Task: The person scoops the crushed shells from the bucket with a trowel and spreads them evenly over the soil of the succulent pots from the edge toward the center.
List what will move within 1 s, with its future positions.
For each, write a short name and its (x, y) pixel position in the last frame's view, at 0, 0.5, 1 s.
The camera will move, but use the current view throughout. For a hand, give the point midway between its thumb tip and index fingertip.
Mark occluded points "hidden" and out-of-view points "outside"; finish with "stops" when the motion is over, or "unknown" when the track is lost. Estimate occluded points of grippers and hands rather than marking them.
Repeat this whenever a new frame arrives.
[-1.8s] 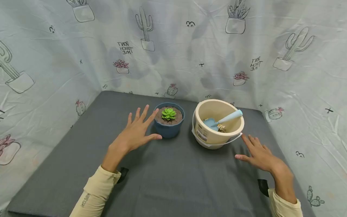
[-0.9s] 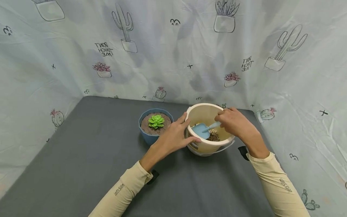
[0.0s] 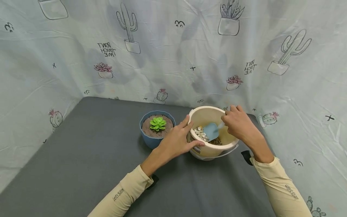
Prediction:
light blue plastic trowel: (217, 128) (210, 133) (215, 125)
right hand: (227, 125) (217, 130) (228, 121)

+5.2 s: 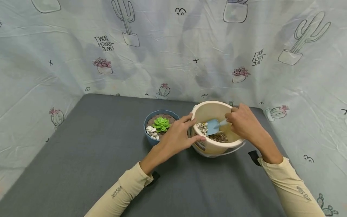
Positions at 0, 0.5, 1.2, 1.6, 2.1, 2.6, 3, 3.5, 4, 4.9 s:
light blue plastic trowel: (219, 125) (218, 122) (229, 117) (203, 113) (169, 115) (166, 111) (181, 105) (225, 112) (220, 123) (218, 123)
left hand: (200, 129) (200, 129) (196, 125) (156, 119) (149, 121) (148, 122) (151, 123) (158, 125) (198, 129) (200, 129)
right hand: (227, 121) (231, 117) (246, 115) (220, 110) (180, 110) (176, 106) (196, 100) (238, 108) (228, 116) (232, 118)

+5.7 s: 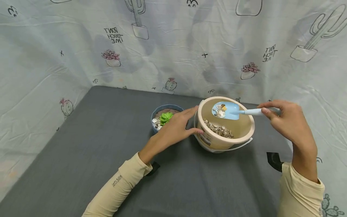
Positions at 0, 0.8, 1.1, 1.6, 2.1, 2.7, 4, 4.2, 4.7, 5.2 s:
light blue plastic trowel: (240, 112) (178, 105) (176, 105) (188, 98) (234, 115) (224, 120) (241, 111) (231, 107) (185, 109) (178, 103)
left hand: (198, 119) (158, 117) (159, 118) (159, 120) (172, 117) (207, 127) (189, 118) (168, 112) (160, 119) (160, 119)
right hand: (260, 108) (187, 100) (186, 98) (200, 93) (242, 109) (235, 116) (262, 107) (252, 103) (197, 102) (189, 101)

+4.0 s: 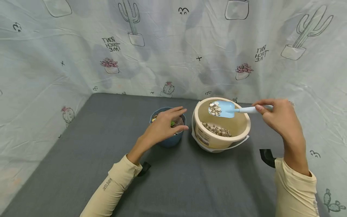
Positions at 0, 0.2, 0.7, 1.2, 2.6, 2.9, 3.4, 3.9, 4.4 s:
light blue plastic trowel: (235, 110) (224, 106) (181, 111) (173, 106) (232, 120) (218, 119) (219, 120) (229, 114) (229, 109)
left hand: (185, 119) (165, 115) (158, 121) (158, 121) (186, 119) (205, 125) (205, 126) (204, 126) (178, 116)
right hand: (255, 106) (244, 102) (192, 104) (184, 102) (238, 114) (222, 112) (235, 115) (247, 109) (249, 104)

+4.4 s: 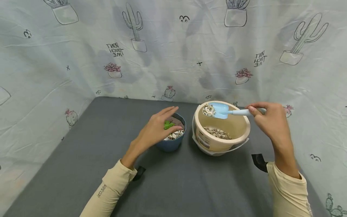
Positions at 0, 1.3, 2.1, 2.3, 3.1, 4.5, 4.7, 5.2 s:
light blue plastic trowel: (229, 112) (175, 103) (230, 118) (226, 120) (219, 124) (223, 111) (201, 113) (175, 113)
left hand: (178, 119) (156, 125) (164, 128) (175, 125) (202, 135) (162, 120) (157, 126) (156, 126)
right hand: (248, 107) (181, 99) (237, 113) (231, 116) (230, 122) (243, 107) (217, 107) (185, 107)

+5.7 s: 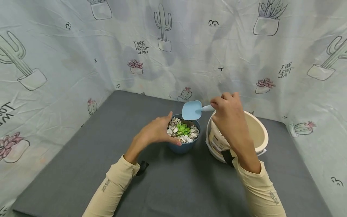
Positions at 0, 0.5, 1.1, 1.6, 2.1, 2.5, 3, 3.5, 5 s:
light blue plastic trowel: (201, 109) (248, 117) (237, 130) (240, 131) (245, 127) (255, 124) (219, 115) (199, 113) (236, 128)
blue pot with green succulent: (183, 133) (184, 136) (185, 134) (185, 134) (185, 134) (185, 134) (183, 135) (184, 137) (190, 134)
left hand: (175, 126) (179, 130) (220, 136) (224, 142) (224, 142) (218, 139) (174, 128) (174, 129) (222, 141)
right hand: (212, 104) (261, 111) (241, 122) (251, 130) (260, 122) (274, 119) (236, 109) (207, 108) (245, 122)

